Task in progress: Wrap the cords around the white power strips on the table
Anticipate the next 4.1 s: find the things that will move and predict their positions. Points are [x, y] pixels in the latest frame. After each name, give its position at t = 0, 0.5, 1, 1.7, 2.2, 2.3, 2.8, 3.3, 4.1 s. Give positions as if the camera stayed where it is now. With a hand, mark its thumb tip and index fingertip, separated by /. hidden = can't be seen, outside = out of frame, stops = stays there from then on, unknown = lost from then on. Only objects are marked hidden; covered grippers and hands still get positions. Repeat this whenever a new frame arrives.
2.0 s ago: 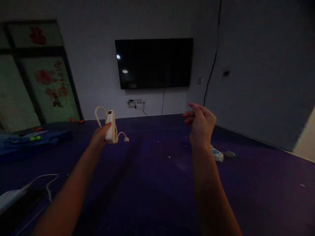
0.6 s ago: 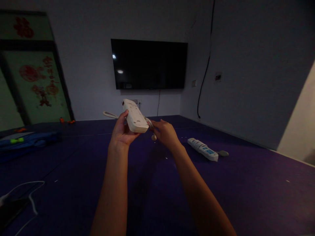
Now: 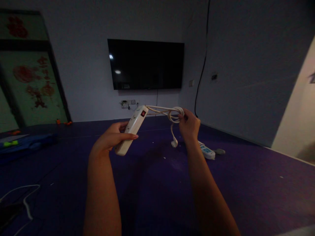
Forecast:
white power strip with red switch and cord: [132, 130] [129, 132] [136, 147] [144, 159] [141, 164] [141, 165] [143, 165] [143, 163] [143, 168]
left hand: [138, 137]/[136, 125] [123, 147]/[124, 128] [128, 161]/[136, 147] [138, 169]/[145, 155] [148, 139]/[149, 137] [143, 125]/[148, 130] [150, 130]/[152, 139] [153, 128]/[149, 135] [154, 133]/[151, 136]
right hand: [180, 115]/[179, 110] [185, 114]/[182, 111] [188, 111]/[187, 106] [171, 117]/[166, 111] [167, 118]/[161, 112] [165, 119]/[159, 113] [160, 119]/[155, 119] [156, 123]/[150, 122] [157, 127]/[155, 132]

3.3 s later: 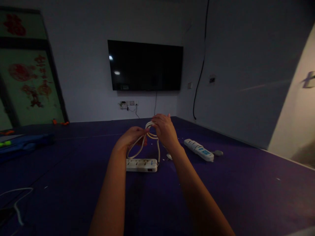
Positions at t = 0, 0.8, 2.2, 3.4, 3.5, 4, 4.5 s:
left hand: [152, 130]/[147, 136] [152, 134]/[149, 138] [154, 147]/[148, 143] [153, 140]/[154, 133] [153, 141]/[155, 132] [151, 149]/[158, 133] [149, 138]/[150, 131]
right hand: [154, 124]/[149, 124] [156, 129]/[153, 134] [160, 126]/[159, 126] [153, 127]/[162, 137] [152, 128]/[162, 137] [155, 127]/[160, 138] [172, 126]/[167, 134]

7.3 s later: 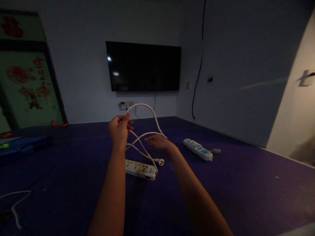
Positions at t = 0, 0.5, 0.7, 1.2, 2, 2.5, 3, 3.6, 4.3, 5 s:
left hand: [129, 112]/[129, 120] [124, 113]/[125, 120] [122, 113]/[125, 120] [127, 115]/[131, 120] [151, 127]/[152, 124] [140, 125]/[141, 122] [145, 122]/[142, 117] [151, 127]/[150, 126] [154, 150]/[153, 132] [151, 180]/[151, 171]
right hand: [144, 140]/[145, 146] [147, 123]/[145, 125] [142, 128]/[141, 129] [134, 141]/[132, 140] [160, 129]/[159, 130] [163, 128]/[158, 120] [166, 127]/[164, 129] [163, 128]/[165, 127] [167, 126]/[168, 123] [169, 129]/[169, 128]

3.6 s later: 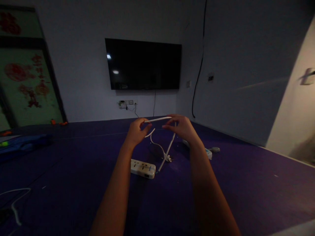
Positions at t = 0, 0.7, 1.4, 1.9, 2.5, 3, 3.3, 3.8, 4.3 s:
white power strip with red switch and cord: [141, 168] [142, 169] [138, 167] [129, 141] [131, 134] [138, 137] [142, 138] stops
left hand: [151, 125]/[151, 124] [154, 148]/[153, 130] [151, 178]/[151, 169] [136, 126]/[136, 130] [138, 114]/[138, 113] [147, 119]/[150, 116] [151, 119]/[155, 116] [151, 125]/[154, 116] [151, 126]/[154, 117]
right hand: [163, 127]/[165, 126] [167, 124]/[168, 122] [169, 127]/[170, 127] unknown

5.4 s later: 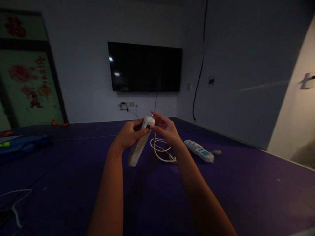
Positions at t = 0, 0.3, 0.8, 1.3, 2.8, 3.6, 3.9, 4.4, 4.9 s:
white power strip with red switch and cord: [141, 141] [140, 141] [142, 142] [144, 140] [143, 140] [148, 133] [156, 126] [148, 122] [130, 110]
left hand: [150, 131]/[153, 121] [150, 131]/[154, 121] [150, 132]/[154, 122] [152, 132]/[155, 121] [151, 133]/[154, 121] [154, 137]/[150, 115] [153, 142]/[150, 124] [150, 128]/[146, 124] [134, 122]/[125, 115]
right hand: [150, 127]/[150, 112] [150, 128]/[150, 112] [151, 129]/[151, 112] [152, 130]/[152, 112] [152, 132]/[152, 111] [158, 124]/[160, 110] [169, 118]/[172, 105] [161, 119]/[163, 109] [146, 137]/[144, 137]

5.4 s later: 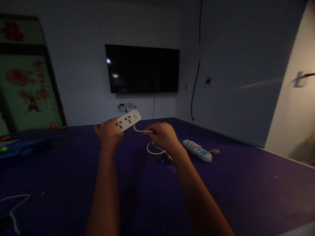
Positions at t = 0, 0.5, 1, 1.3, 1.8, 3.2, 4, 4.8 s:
white power strip with red switch and cord: [124, 123] [144, 133] [155, 137] [156, 137] [156, 123] [129, 163] [140, 181] [154, 200]
left hand: [122, 132]/[122, 122] [132, 137]/[143, 128] [141, 141]/[150, 130] [144, 142]/[150, 130] [146, 137]/[147, 119] [125, 176]/[123, 161] [141, 194]/[139, 173] [157, 223]/[147, 187]
right hand: [144, 133]/[146, 135] [155, 122]/[155, 124] [165, 120]/[165, 121] [164, 120]/[164, 122] [158, 123]/[158, 123] [148, 173]/[149, 175] [145, 180]/[149, 174] [150, 180]/[150, 182]

